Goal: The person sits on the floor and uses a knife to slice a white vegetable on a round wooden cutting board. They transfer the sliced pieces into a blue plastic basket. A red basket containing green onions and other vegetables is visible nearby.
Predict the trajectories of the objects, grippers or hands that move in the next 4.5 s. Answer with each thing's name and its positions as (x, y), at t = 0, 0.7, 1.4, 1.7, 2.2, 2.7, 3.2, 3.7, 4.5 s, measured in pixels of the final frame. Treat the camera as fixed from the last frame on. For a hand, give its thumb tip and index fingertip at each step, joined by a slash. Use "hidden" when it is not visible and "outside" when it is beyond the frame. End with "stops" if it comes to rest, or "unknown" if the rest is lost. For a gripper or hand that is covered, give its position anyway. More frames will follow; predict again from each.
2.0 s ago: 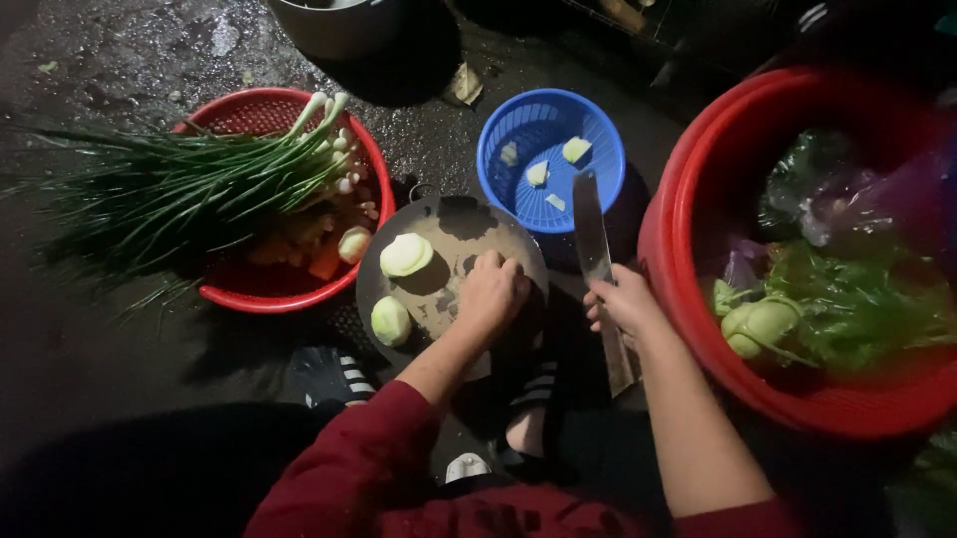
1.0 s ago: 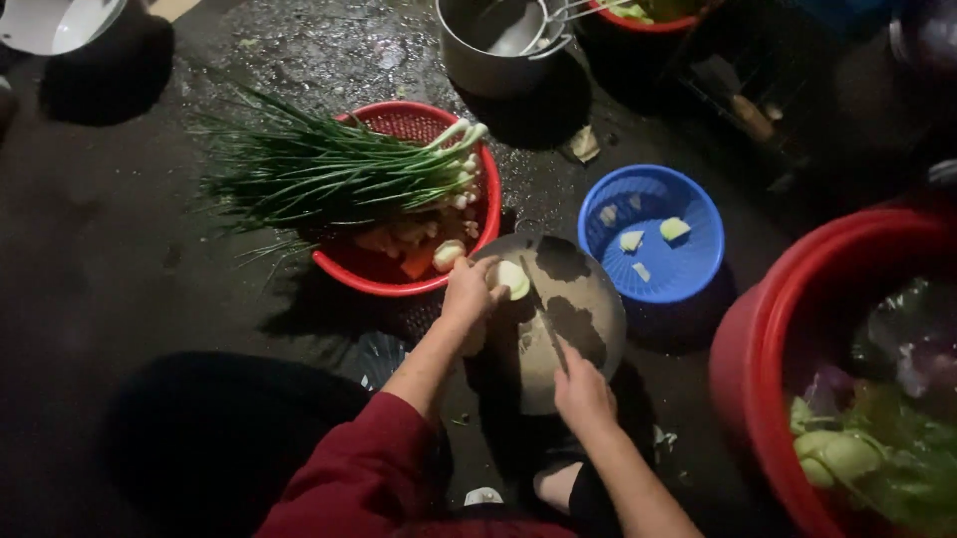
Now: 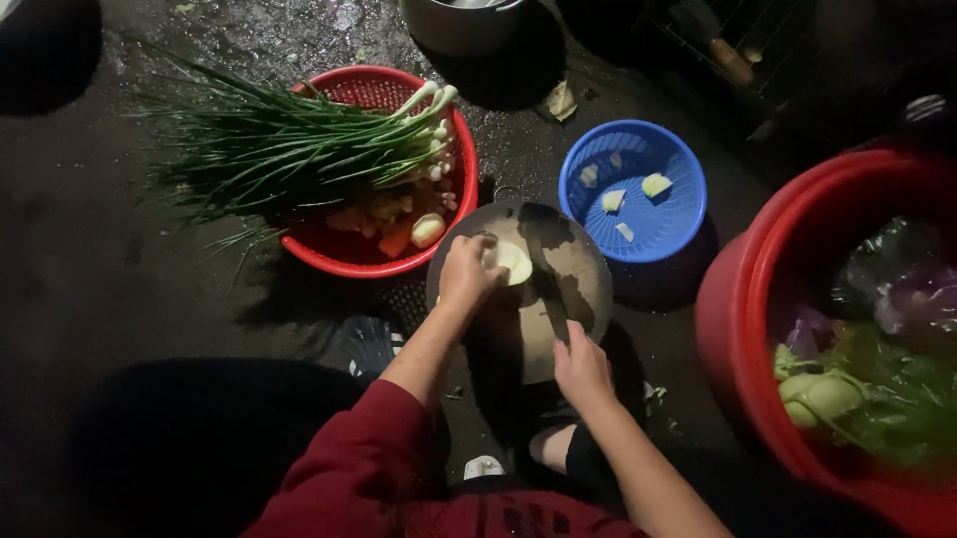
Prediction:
large kitchen knife: (550, 291) (612, 261) (531, 288) (532, 288) (522, 297) (563, 317) (554, 316) (591, 311) (725, 253)
round peeled white vegetable: (510, 263) (515, 265) (512, 266) (514, 268) (513, 267) (512, 266) (518, 261) (554, 231) (628, 204)
left hand: (505, 273)/(492, 245) (535, 236)/(517, 212) (502, 274)/(487, 258) (491, 271)/(483, 256) (493, 274)/(484, 264) (510, 276)/(495, 243) (532, 280)/(520, 239) (577, 254)/(564, 204) (613, 218)/(613, 218)
right hand: (560, 343)/(563, 328) (610, 339)/(618, 326) (549, 345)/(555, 345) (554, 351)/(557, 334) (533, 333)/(546, 352) (576, 373)/(588, 349) (555, 361)/(551, 357) (580, 345)/(577, 342) (725, 315)/(723, 287)

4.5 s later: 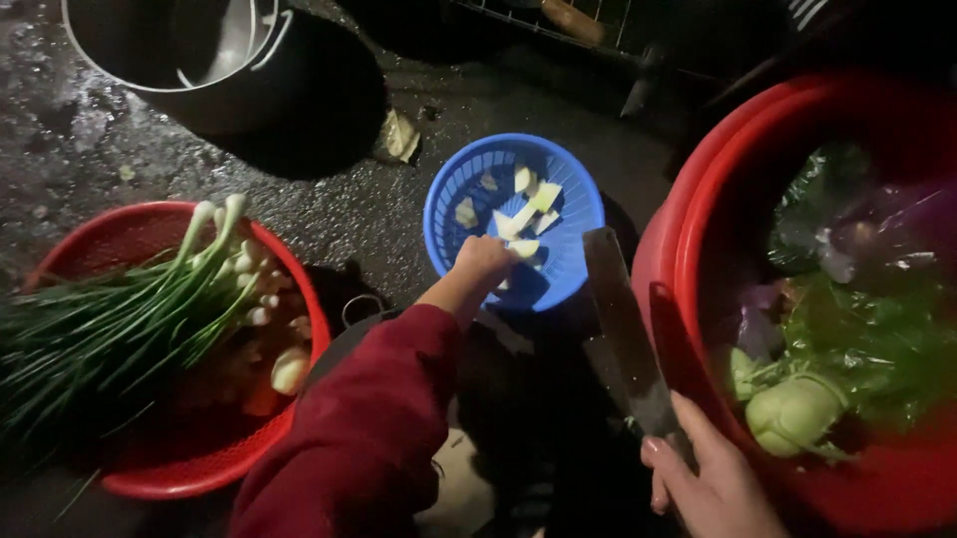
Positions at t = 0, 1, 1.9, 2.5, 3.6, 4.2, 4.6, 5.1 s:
large kitchen knife: (628, 341) (494, 429) (442, 477) (520, 452) (435, 484) (392, 507) (392, 503) (387, 530)
oval peeled pale green vegetable: (339, 447) (339, 447) hidden hidden (384, 409) (374, 412) (377, 405) (378, 401)
left hand: (501, 276)/(502, 272) (393, 377)/(391, 350) (338, 397)/(347, 388) (393, 402)/(377, 386) (367, 478)/(369, 449) (369, 488)/(364, 485) (365, 478)/(362, 468) (361, 478)/(363, 468)
right hand: (652, 444)/(640, 387) (546, 513)/(538, 473) outside/(522, 535) outside/(572, 504) outside/(473, 506) outside outside outside

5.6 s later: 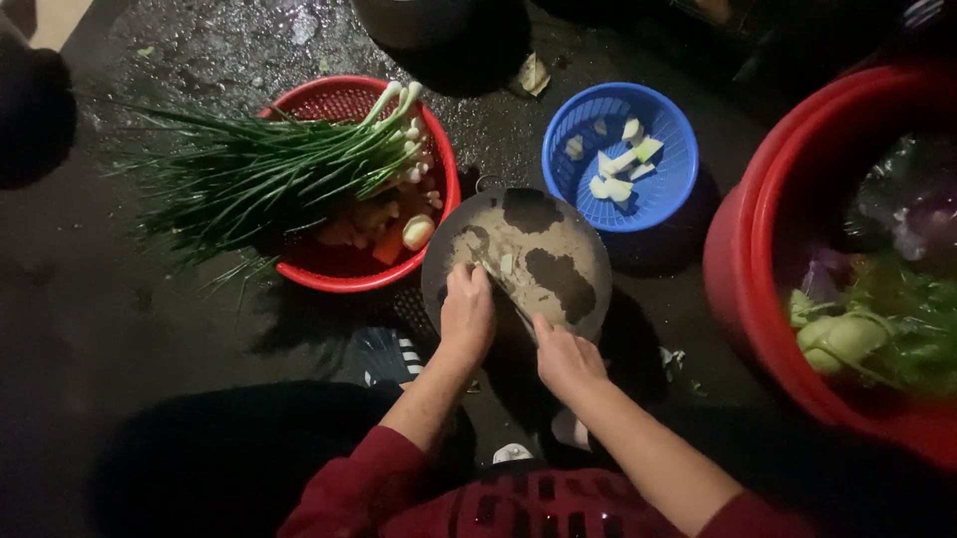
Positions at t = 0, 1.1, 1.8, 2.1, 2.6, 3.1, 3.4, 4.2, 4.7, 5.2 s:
large kitchen knife: (508, 293) (504, 301) (498, 293) (500, 293) (496, 290) (494, 292) (496, 299) (497, 299) (491, 297) (488, 303)
left hand: (474, 292)/(477, 284) (474, 294)/(474, 290) (485, 293)/(474, 289) (474, 291)/(474, 293) (474, 291)/(473, 293) (470, 294)/(472, 295) (469, 292)/(471, 294) (471, 294)/(471, 291) (468, 298)/(472, 295) (463, 301)/(465, 301)
right hand: (530, 319)/(545, 332) (534, 349)/(537, 346) (519, 329)/(540, 336) (525, 315)/(546, 335) (522, 328)/(538, 343) (510, 322)/(527, 335) (519, 334)/(533, 344) (516, 337)/(529, 345) (511, 310)/(533, 336) (499, 314)/(521, 330)

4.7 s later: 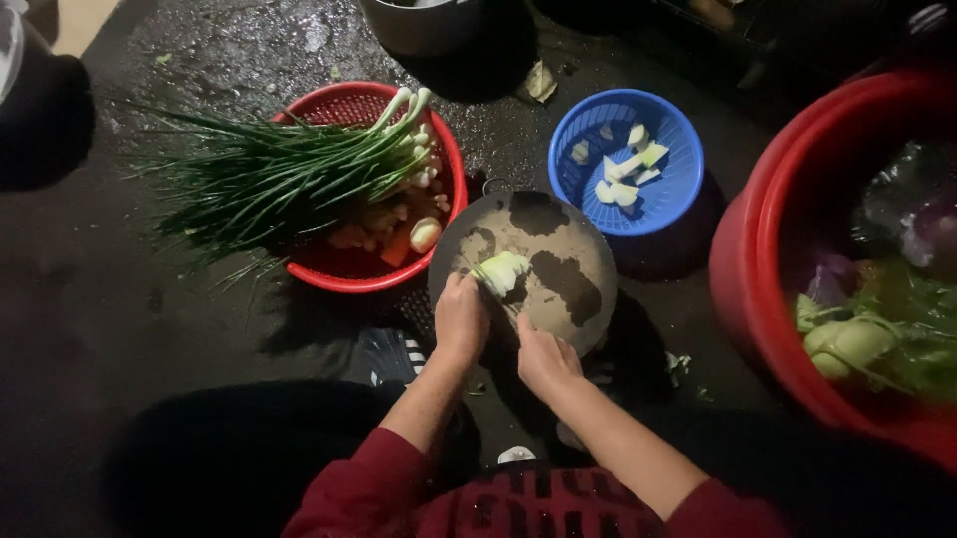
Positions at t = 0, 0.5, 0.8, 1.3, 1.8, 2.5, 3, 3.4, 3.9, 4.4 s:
right hand: (516, 308)/(537, 335) (504, 312)/(526, 329) (504, 320)/(524, 331) (503, 323)/(520, 325) (511, 337)/(523, 330) (509, 340)/(515, 322) (518, 335)/(534, 337) (510, 329)/(530, 344) stops

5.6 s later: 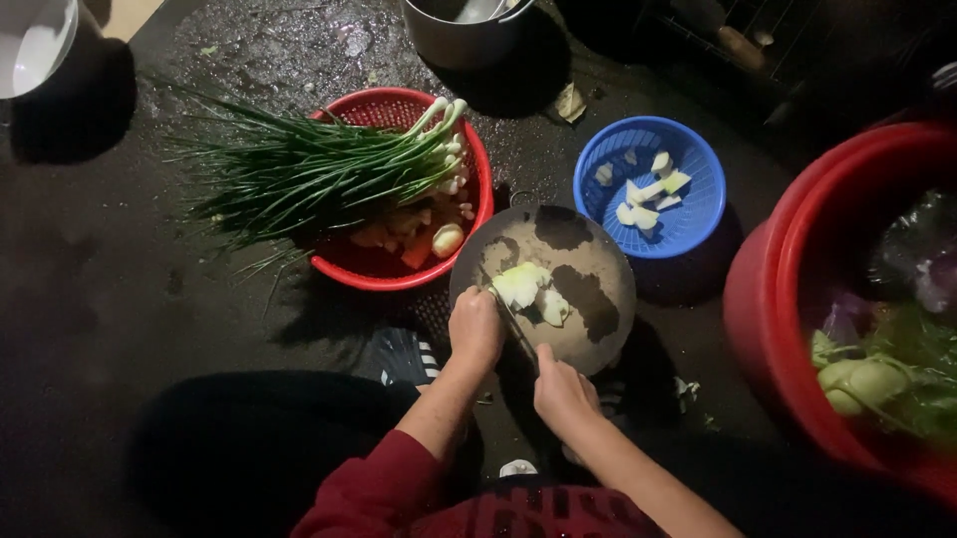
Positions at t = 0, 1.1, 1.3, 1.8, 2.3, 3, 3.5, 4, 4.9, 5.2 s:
large kitchen knife: (514, 323) (512, 321) (511, 320) (577, 382) (630, 432) (582, 311) (549, 328) (632, 282) (676, 257) (710, 196)
pile of white vegetable slices: (528, 288) (528, 288) (528, 288) (569, 335) (614, 386) (521, 292) (519, 284) (623, 202) (655, 181) (655, 181)
left hand: (489, 312)/(490, 315) (492, 313)/(488, 316) (492, 311)/(488, 316) (551, 352)/(551, 351) (603, 399)/(592, 367) (520, 316)/(482, 265) (526, 323)/(506, 266) (622, 173)/(599, 194) (638, 238)/(661, 206) (643, 194)/(666, 152)
right hand: (547, 380)/(544, 364) (535, 361)/(539, 367) (528, 349)/(537, 366) unknown

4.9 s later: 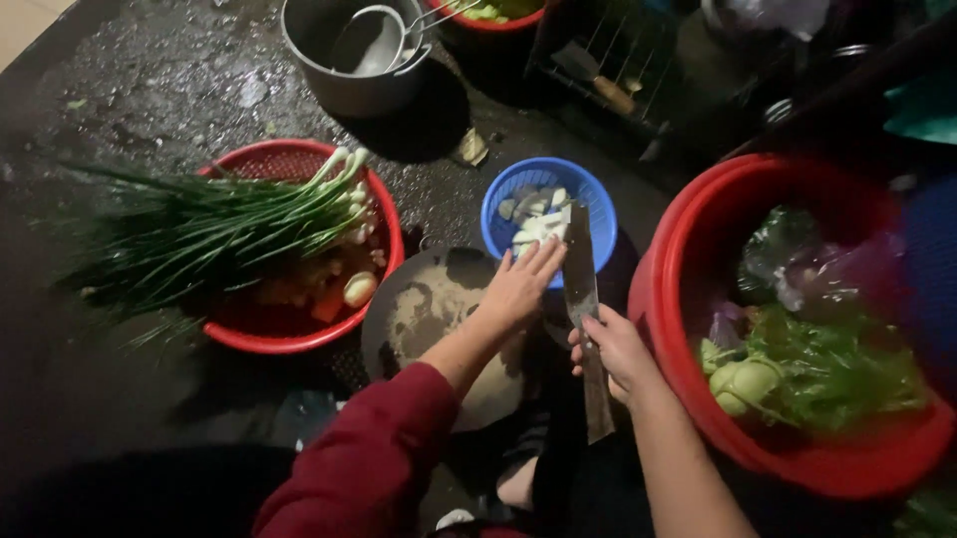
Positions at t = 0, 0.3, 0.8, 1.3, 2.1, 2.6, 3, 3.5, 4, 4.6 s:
large kitchen knife: (582, 291) (603, 233) (593, 275) (510, 313) (501, 329) (495, 347) (504, 348) (603, 289) (513, 333) (471, 366)
pile of white vegetable slices: (538, 224) (538, 224) (564, 206) (547, 238) stops
small peeled white vegetable: (359, 288) (359, 288) (359, 288) (359, 288) (345, 285) (434, 353) (435, 354) (437, 355) (439, 355) (429, 340)
left hand: (546, 277)/(563, 245) (546, 235)/(560, 196) (595, 237)/(579, 209) (339, 283)/(328, 287) (337, 274)/(341, 279) (446, 380)/(432, 347) (468, 328)/(477, 284) (533, 251)/(540, 220) (445, 345)/(433, 318) (439, 372)/(434, 343)
right hand: (583, 318)/(578, 309) (609, 300)/(621, 269) (584, 312)/(593, 286) (536, 380)/(536, 345) (512, 374)/(514, 347) (518, 406)/(519, 379) (523, 399)/(535, 374) (585, 333)/(609, 329) (535, 376)/(533, 350) (497, 411)/(505, 411)

